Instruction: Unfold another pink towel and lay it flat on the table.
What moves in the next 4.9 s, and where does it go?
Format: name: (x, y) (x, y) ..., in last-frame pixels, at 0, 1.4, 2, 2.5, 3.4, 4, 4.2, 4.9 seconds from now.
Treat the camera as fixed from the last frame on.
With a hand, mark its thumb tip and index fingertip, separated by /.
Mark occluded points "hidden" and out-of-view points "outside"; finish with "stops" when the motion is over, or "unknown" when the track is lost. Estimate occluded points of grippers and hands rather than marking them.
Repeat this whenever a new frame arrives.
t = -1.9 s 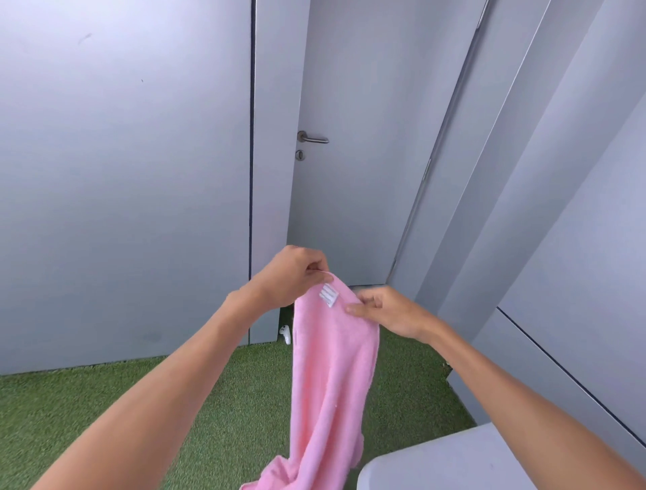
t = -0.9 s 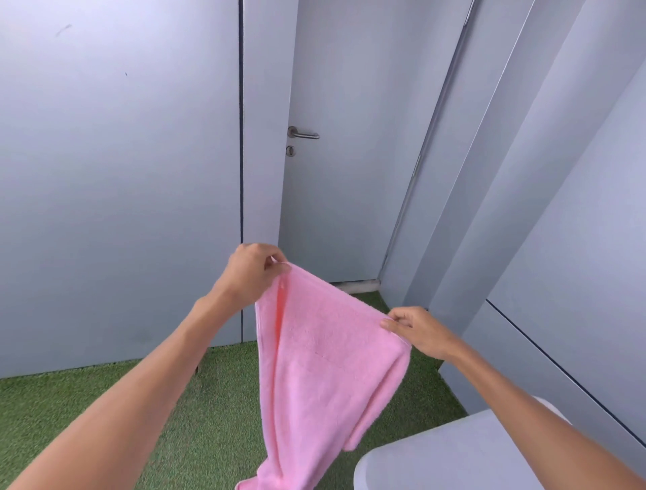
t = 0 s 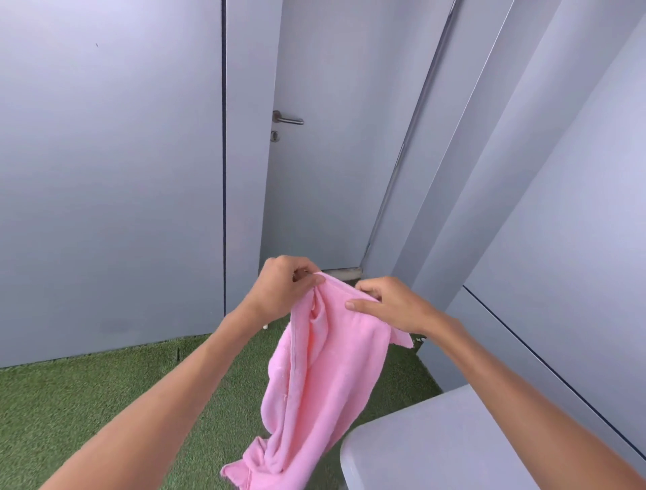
pink towel: (323, 379) (404, 402) (409, 417) (426, 429) outside outside outside outside
left hand: (320, 276)/(320, 281) (356, 419)/(356, 423) (358, 450)/(360, 449) outside outside unknown
right hand: (345, 303)/(368, 310) (517, 360)/(513, 360) (540, 393)/(539, 398) (593, 447)/(588, 448) outside outside unknown

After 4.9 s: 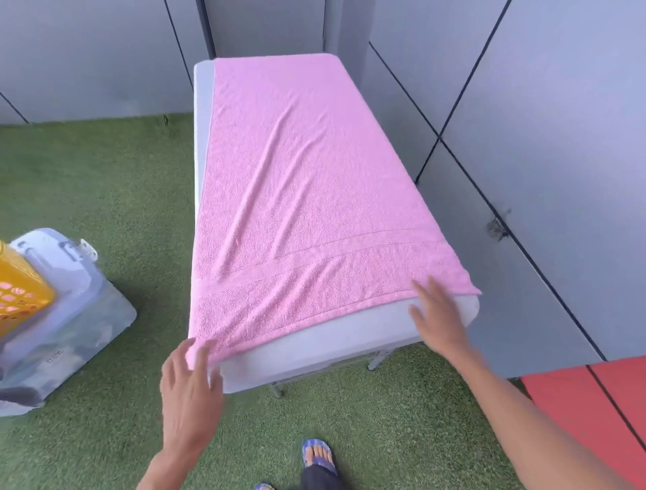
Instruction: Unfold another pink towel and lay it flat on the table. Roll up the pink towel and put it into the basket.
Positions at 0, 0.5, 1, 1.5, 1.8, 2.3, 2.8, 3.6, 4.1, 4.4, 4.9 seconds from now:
pink towel: (303, 182) (303, 182) (303, 182) (303, 182) (303, 182) (303, 182) (306, 154) (302, 161) (304, 168) (312, 192) (312, 192)
left hand: (214, 376)/(212, 348) (228, 371)/(228, 362) (172, 307)/(176, 304) (115, 220)/(122, 220) (148, 147)/(154, 148) (189, 83)/(196, 85) (205, 68)/(217, 66) (193, 66)/(196, 66) (187, 68)/(193, 68) (192, 80)/(198, 81) (224, 112)/(241, 105)
right hand: (412, 307)/(414, 280) (402, 302)/(409, 301) (247, 284)/(256, 277) (168, 226)/(181, 219) (191, 160)/(201, 158) (213, 99)/(215, 102) (216, 73)/(214, 77) (196, 73)/(198, 78) (191, 66)/(191, 69) (205, 95)/(209, 98) (223, 133)/(247, 129)

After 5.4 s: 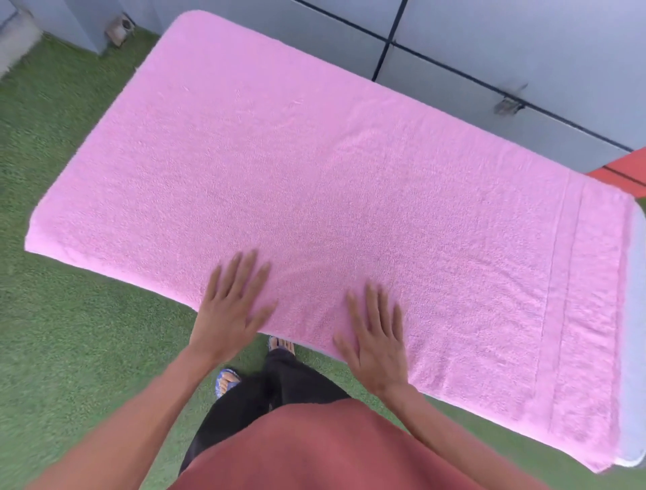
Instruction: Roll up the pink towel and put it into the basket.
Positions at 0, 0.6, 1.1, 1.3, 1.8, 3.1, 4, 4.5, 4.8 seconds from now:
pink towel: (343, 217) (343, 217) (343, 217) (343, 217) (343, 217) (341, 236) (340, 231) stops
left hand: (269, 304)/(261, 263) (326, 307)/(317, 266) (389, 354)/(374, 321) (400, 397)/(376, 365) (540, 420)/(498, 382) (627, 452)/(619, 436) (625, 453)/(618, 438) (621, 447)/(610, 434) (613, 452)/(603, 439)
right hand: (338, 334)/(356, 294) (353, 311)/(363, 272) (447, 350)/(448, 315) (466, 387)/(464, 350) (585, 408)/(565, 372) (636, 219)/(616, 223) (623, 210)/(629, 211) (623, 207)/(619, 209) (624, 202)/(619, 208)

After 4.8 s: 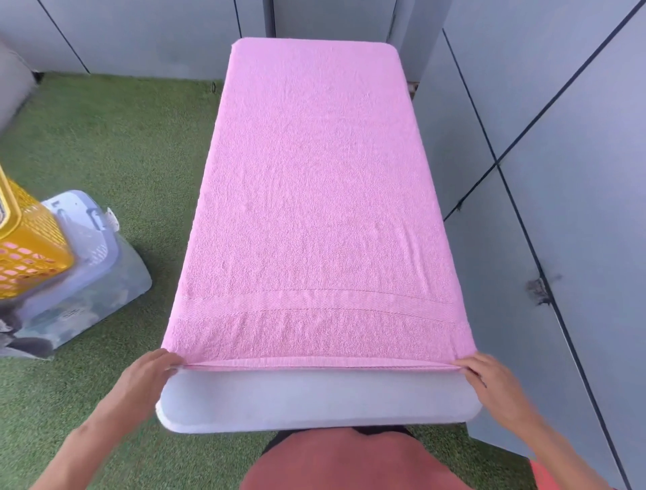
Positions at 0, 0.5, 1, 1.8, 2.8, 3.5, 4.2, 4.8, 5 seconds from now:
left hand: (170, 377)/(181, 367) (177, 380)/(186, 363) (170, 373)/(188, 349) (176, 372)/(192, 351) (161, 373)/(184, 353) (176, 368)/(182, 356) (180, 371)/(185, 357) (174, 352)/(185, 345) (184, 342)/(185, 330)
right hand: (468, 374)/(455, 370) (457, 366)/(452, 362) (459, 368)/(453, 356) (495, 359)/(478, 353) (494, 356)/(479, 351) (464, 363)/(453, 346) (463, 356)/(462, 350) (477, 354)/(469, 356) (465, 343)/(466, 336)

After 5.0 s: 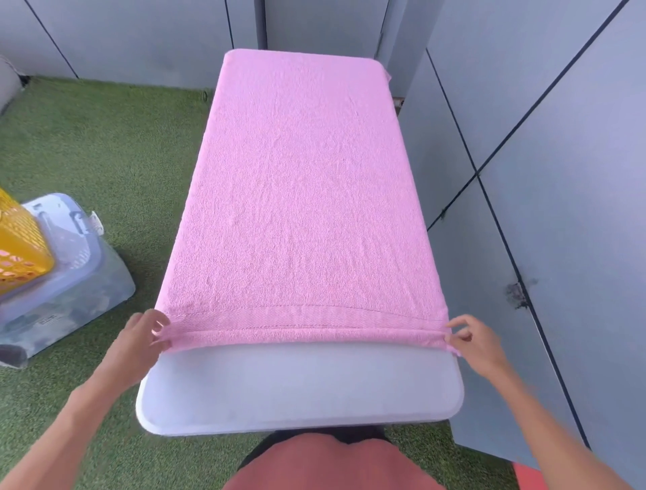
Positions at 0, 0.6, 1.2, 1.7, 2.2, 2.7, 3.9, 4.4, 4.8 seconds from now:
left hand: (167, 343)/(168, 330) (161, 348)/(176, 334) (166, 342)/(175, 329) (161, 340)/(177, 331) (170, 349)/(181, 329) (161, 341)/(181, 331) (176, 319)/(185, 306) (185, 330)/(195, 309) (183, 324)/(194, 312)
right hand: (445, 342)/(446, 335) (455, 350)/(435, 328) (443, 343)/(438, 333) (451, 342)/(435, 332) (442, 329)/(439, 326) (446, 332)/(435, 326) (442, 322)/(435, 308) (435, 325)/(424, 308) (436, 340)/(432, 337)

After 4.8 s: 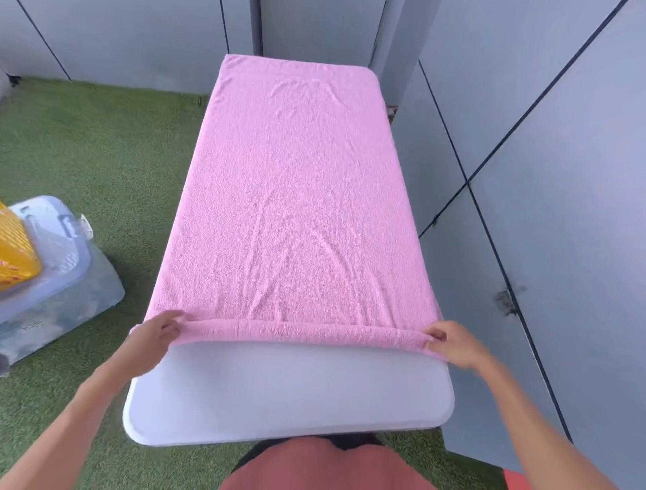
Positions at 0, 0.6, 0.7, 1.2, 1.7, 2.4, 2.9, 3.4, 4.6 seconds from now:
pink towel: (296, 205) (297, 200) (297, 200) (297, 204) (297, 202) (300, 210) (297, 222) stops
left hand: (174, 331)/(185, 319) (176, 342)/(188, 317) (170, 338)/(186, 320) (168, 329)/(180, 319) (177, 331)/(187, 320) (188, 349)/(192, 317) (185, 332)/(194, 318) (194, 340)/(196, 313) (180, 336)/(199, 321)
right hand: (428, 347)/(423, 345) (422, 337)/(411, 316) (423, 334)/(411, 314) (424, 332)/(415, 328) (417, 329)/(408, 319) (409, 346)/(413, 324) (422, 334)/(417, 316) (407, 345)/(412, 319) (426, 329)/(410, 319)

